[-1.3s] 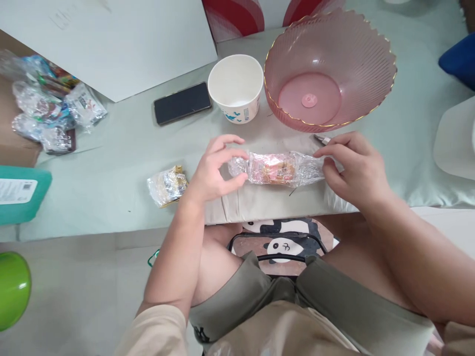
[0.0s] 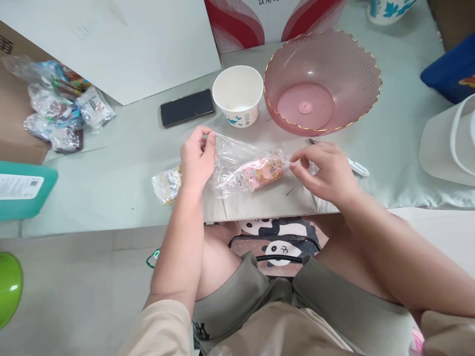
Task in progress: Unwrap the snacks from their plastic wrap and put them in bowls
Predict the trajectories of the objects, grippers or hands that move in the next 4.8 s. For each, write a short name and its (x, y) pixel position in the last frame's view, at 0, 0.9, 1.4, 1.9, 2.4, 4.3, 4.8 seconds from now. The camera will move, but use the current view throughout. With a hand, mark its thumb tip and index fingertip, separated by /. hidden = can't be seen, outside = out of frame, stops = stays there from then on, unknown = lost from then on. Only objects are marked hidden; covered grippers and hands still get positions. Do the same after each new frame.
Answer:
pink snack packets: (264, 172) (272, 173) (272, 173) (266, 173) (267, 184) (317, 102) (317, 102)
clear plastic wrap: (241, 165) (253, 165) (267, 165) (248, 167) (253, 161) (256, 172) (256, 172)
left hand: (217, 130)/(215, 139) (237, 143)/(236, 147) (227, 139)/(228, 147) (228, 141)/(228, 150) (224, 142)/(225, 151) (206, 122)/(209, 131) (200, 117)/(206, 128)
right hand: (290, 163)/(290, 166) (316, 159)/(303, 161) (275, 219)/(263, 216) (270, 183)/(266, 156) (274, 191)/(270, 173) (303, 166)/(305, 127) (288, 163)/(291, 159)

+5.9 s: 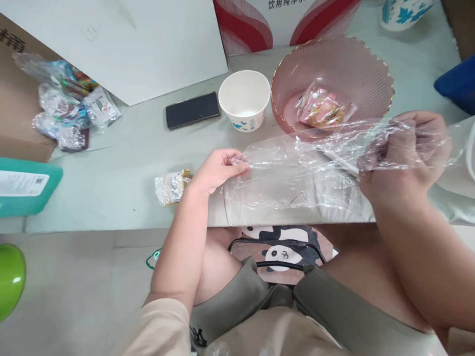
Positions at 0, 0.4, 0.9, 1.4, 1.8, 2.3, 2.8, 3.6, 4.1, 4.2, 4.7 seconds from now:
clear plastic wrap: (315, 166) (325, 169) (291, 176) (281, 189) (267, 214) (277, 169) (278, 170) (262, 182) (273, 165) (275, 166) (271, 180)
left hand: (253, 169)/(246, 159) (244, 157)/(237, 152) (224, 140)/(220, 143) (233, 160)/(236, 142) (259, 185)/(268, 148) (247, 146)/(264, 151) (260, 166)/(265, 166) (252, 175)/(241, 133) (264, 172)/(260, 164) (261, 169)/(260, 158) (258, 181)/(256, 169)
right hand: (402, 118)/(392, 129) (382, 136)/(388, 121) (348, 164)/(351, 163) (355, 198)/(333, 198) (282, 205)/(280, 192) (286, 170)/(293, 168) (292, 174)/(287, 178) (278, 187)/(281, 169) (282, 175)/(284, 167) (288, 171)/(286, 165) (292, 174)/(291, 174)

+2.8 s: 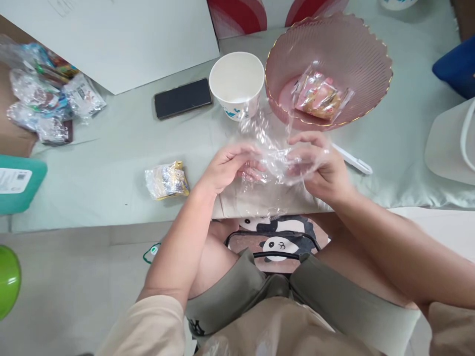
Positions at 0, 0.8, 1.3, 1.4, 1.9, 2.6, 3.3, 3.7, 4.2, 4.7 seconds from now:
clear plastic wrap: (273, 158) (257, 171) (268, 153) (270, 154) (266, 170) (262, 163) (244, 52) (241, 76) (239, 95) (239, 95)
yellow snack packets: (168, 180) (168, 180) (168, 180) (168, 180) (168, 180) (168, 180) (168, 180) (168, 180) (182, 185) (262, 169)
clear plastic wrap: (163, 181) (163, 181) (163, 181) (163, 181) (163, 181) (163, 181) (163, 181) (163, 181) (176, 184) (260, 168)
left hand: (255, 155)/(260, 155) (246, 164)/(234, 120) (258, 161)/(255, 153) (256, 158)/(255, 148) (253, 170)/(251, 158) (256, 169)/(270, 151) (190, 136)/(185, 121) (122, 124)/(119, 125) (84, 141)/(84, 147) (266, 185)/(271, 151)
right hand: (288, 163)/(283, 166) (273, 176)/(276, 158) (278, 164)/(279, 156) (283, 159)/(282, 153) (287, 162)/(287, 163) (269, 179)/(261, 166) (254, 80)/(252, 74) (229, 99)/(232, 93) (191, 199)/(170, 179) (263, 193)/(264, 163)

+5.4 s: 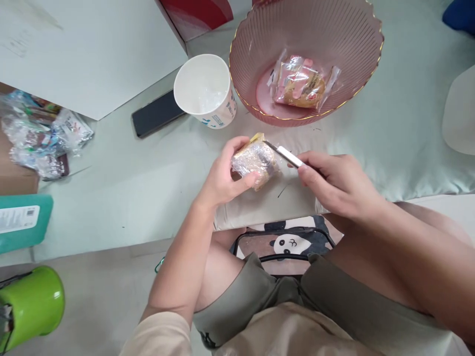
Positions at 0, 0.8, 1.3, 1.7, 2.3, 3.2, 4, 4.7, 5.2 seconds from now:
yellow snack packets: (255, 161) (262, 165) (268, 180) (267, 190) (250, 173) (257, 171) (248, 195) (264, 188) (329, 83)
clear plastic wrap: (256, 162) (265, 167) (269, 184) (267, 190) (272, 176) (257, 169) (245, 171) (212, 182) (228, 192)
white utility knife: (290, 157) (319, 185) (381, 184) stops
left hand: (260, 177)/(250, 142) (256, 176)/(250, 140) (259, 188)/(264, 156) (263, 174)/(266, 162) (237, 162)/(235, 149) (182, 153)/(182, 160) (185, 131)/(190, 144) (148, 132)/(159, 149) (173, 144)/(181, 155)
right hand: (296, 169)/(293, 176) (328, 185)/(317, 187) (279, 173)/(264, 143) (288, 177)/(274, 176) (308, 169)/(295, 176) (340, 150)/(320, 155) (364, 141)/(347, 121) (259, 204)/(249, 182) (281, 174)/(297, 107)

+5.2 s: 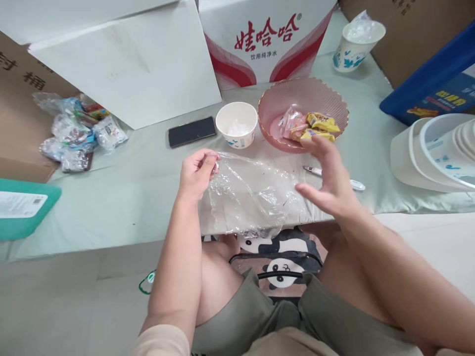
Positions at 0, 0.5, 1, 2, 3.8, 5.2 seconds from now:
clear plastic wrap: (252, 190) (259, 187) (246, 186) (266, 165) (263, 189) (283, 144)
left hand: (219, 151)/(217, 162) (212, 149)/(205, 159) (191, 142)/(187, 153) (224, 156)/(221, 157) (231, 196)/(235, 166) (289, 203)/(283, 201)

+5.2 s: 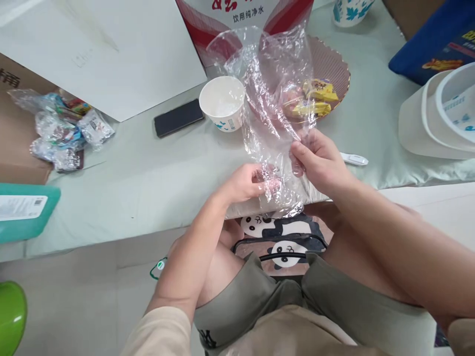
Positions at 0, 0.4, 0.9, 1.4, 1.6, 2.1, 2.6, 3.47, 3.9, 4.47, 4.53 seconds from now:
clear plastic wrap: (271, 119) (277, 113) (285, 120) (260, 165) (264, 162) (263, 191) (263, 166) (260, 171) (263, 177) (256, 170) (254, 170)
left hand: (281, 185)/(275, 183) (259, 160)/(258, 175) (261, 169)/(264, 178) (256, 174)/(262, 167) (247, 170)/(253, 161) (232, 161)/(243, 170) (250, 170)/(250, 148) (227, 152)/(234, 158) (244, 168)/(245, 143) (254, 174)/(258, 150) (252, 174)/(254, 148)
right hand: (287, 140)/(298, 150) (289, 137)/(302, 147) (294, 134)/(307, 145) (275, 164)/(270, 162) (278, 162)/(268, 157) (288, 163)/(284, 166) (278, 161)/(287, 133) (290, 154)/(283, 167) (268, 186)/(268, 181) (261, 175)/(263, 160) (258, 176)/(264, 152)

